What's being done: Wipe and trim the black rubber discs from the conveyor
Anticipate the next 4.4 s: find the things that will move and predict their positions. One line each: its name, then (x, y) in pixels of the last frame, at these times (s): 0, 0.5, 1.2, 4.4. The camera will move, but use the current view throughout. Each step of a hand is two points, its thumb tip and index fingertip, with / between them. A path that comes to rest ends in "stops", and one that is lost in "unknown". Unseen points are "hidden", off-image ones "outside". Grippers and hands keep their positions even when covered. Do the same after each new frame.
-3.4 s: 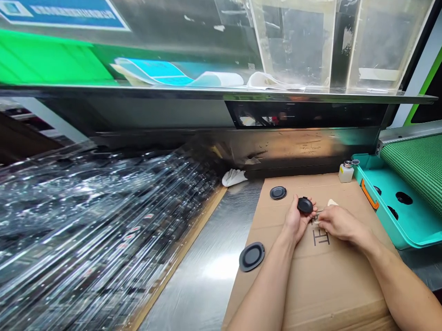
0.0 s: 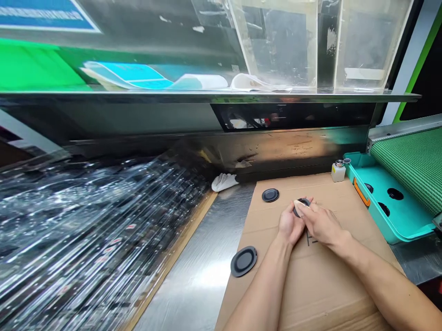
black rubber disc: (302, 207) (303, 207) (319, 207) (343, 200)
cream half-round sponge: (298, 206) (307, 200) (326, 196) hidden
left hand: (299, 199)/(307, 197) (297, 200)/(307, 194) (329, 213)/(309, 187) (345, 204)/(341, 189)
right hand: (307, 211)/(299, 198) (314, 201)/(312, 194) (330, 196)/(331, 196) unknown

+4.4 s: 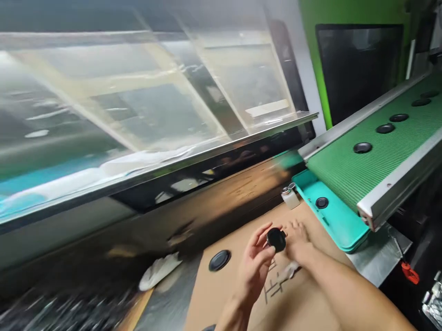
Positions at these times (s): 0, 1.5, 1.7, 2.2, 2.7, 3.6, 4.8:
black rubber disc: (276, 240) (253, 262) (257, 257) (253, 258) (248, 257) (254, 260) (256, 259)
small white wiping cloth: (289, 271) (257, 234) (280, 182) (284, 188) (243, 226) (240, 256) (255, 262)
left hand: (276, 245)/(275, 227) (243, 256)/(249, 248) (246, 253)/(254, 245) (244, 253)/(251, 246) (237, 256)/(246, 247) (248, 253)/(254, 243) (247, 254)/(254, 249)

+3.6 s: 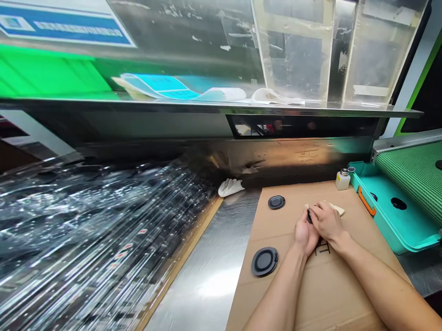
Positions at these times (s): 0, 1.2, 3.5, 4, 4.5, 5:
black rubber disc: (310, 216) (313, 217) (315, 226) (317, 226) (319, 229) (322, 229)
small white wiping cloth: (307, 208) (316, 218) hidden hidden (342, 238) (343, 239)
left hand: (306, 209)/(314, 203) (305, 210)/(315, 208) (306, 208)/(323, 223) (310, 209)/(323, 231) (315, 210)/(326, 233) (319, 213)/(326, 235)
right hand: (311, 211)/(307, 211) (318, 216)/(318, 219) (320, 220)/(324, 227) (320, 219)/(324, 227) (325, 221)/(328, 231) (329, 224)/(326, 232)

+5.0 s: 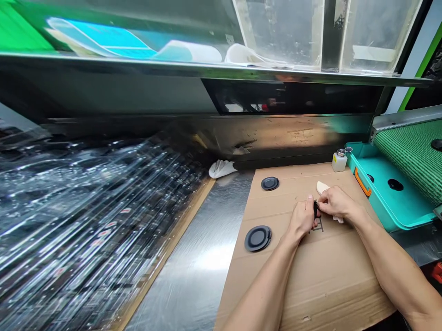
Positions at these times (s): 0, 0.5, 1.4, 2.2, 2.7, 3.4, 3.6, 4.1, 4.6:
black rubber disc: (316, 210) (306, 205) (298, 199) (309, 205) (314, 207) (304, 202) (300, 202) (301, 198) (304, 200)
cream half-round sponge: (322, 188) (322, 188) (322, 190) (321, 187) (321, 187) (321, 187) (322, 190) (307, 186) (313, 185)
small white wiping cloth: (338, 219) (336, 220) (338, 222) (336, 221) (333, 220) (357, 214) stops
left hand: (313, 193)/(320, 215) (297, 191)/(313, 200) (287, 190)/(298, 191) (299, 186)/(314, 199) (310, 190)/(318, 211) (292, 189)/(309, 197) (289, 190)/(305, 195) (295, 190)/(306, 183) (297, 190)/(303, 184)
right hand: (323, 205)/(320, 212) (321, 205)/(327, 213) (322, 195)/(321, 187) (315, 197)/(313, 203) (319, 201)/(319, 209) (316, 200)/(321, 205) (321, 194)/(322, 187) (302, 201)/(300, 194) (309, 196)/(307, 191)

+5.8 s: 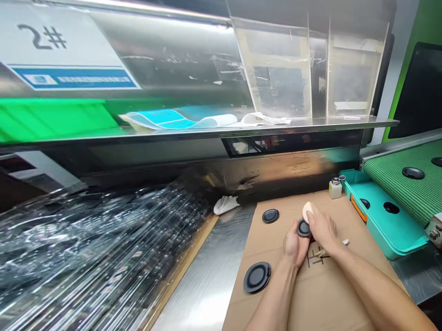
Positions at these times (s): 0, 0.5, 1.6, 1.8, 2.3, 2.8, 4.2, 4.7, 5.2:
black rubber disc: (413, 172) (413, 172) (413, 172) (413, 172) (413, 172) (413, 172) (413, 172) (413, 172) (336, 206)
cream half-round sponge: (307, 211) (309, 215) (315, 216) (326, 210) (324, 215) (325, 215) (322, 217) hidden hidden
left hand: (296, 220)/(303, 211) (299, 221)/(305, 212) (295, 222)/(301, 216) (294, 223)/(299, 215) (323, 234)/(303, 210) (322, 234)/(303, 213) (275, 224)/(281, 206) (400, 174)/(393, 159) (338, 205)/(325, 194)
right hand: (307, 221)/(309, 210) (307, 222)/(310, 212) (316, 218)/(319, 207) (328, 211)/(328, 206) (327, 215)/(329, 214) (326, 216)/(329, 216) (324, 218)/(326, 218) unknown

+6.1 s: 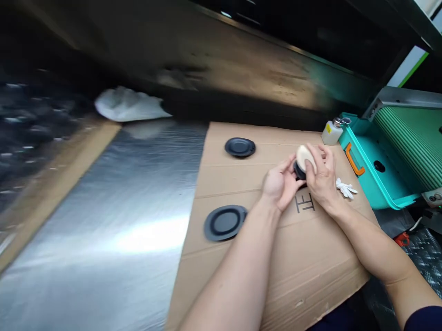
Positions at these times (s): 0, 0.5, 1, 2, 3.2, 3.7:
cream half-round sponge: (305, 158) (304, 163) (303, 167) (306, 159) (302, 155) (305, 153)
left hand: (291, 158)/(300, 151) (285, 155)/(300, 149) (282, 159)/(298, 157) (287, 162)/(297, 155) (290, 161)/(299, 159) (293, 162)/(301, 162)
right hand: (307, 162)/(305, 148) (277, 187)/(286, 156) (277, 192)/(291, 162) (306, 164)/(301, 155) (303, 166)/(306, 169) (300, 168)/(304, 170)

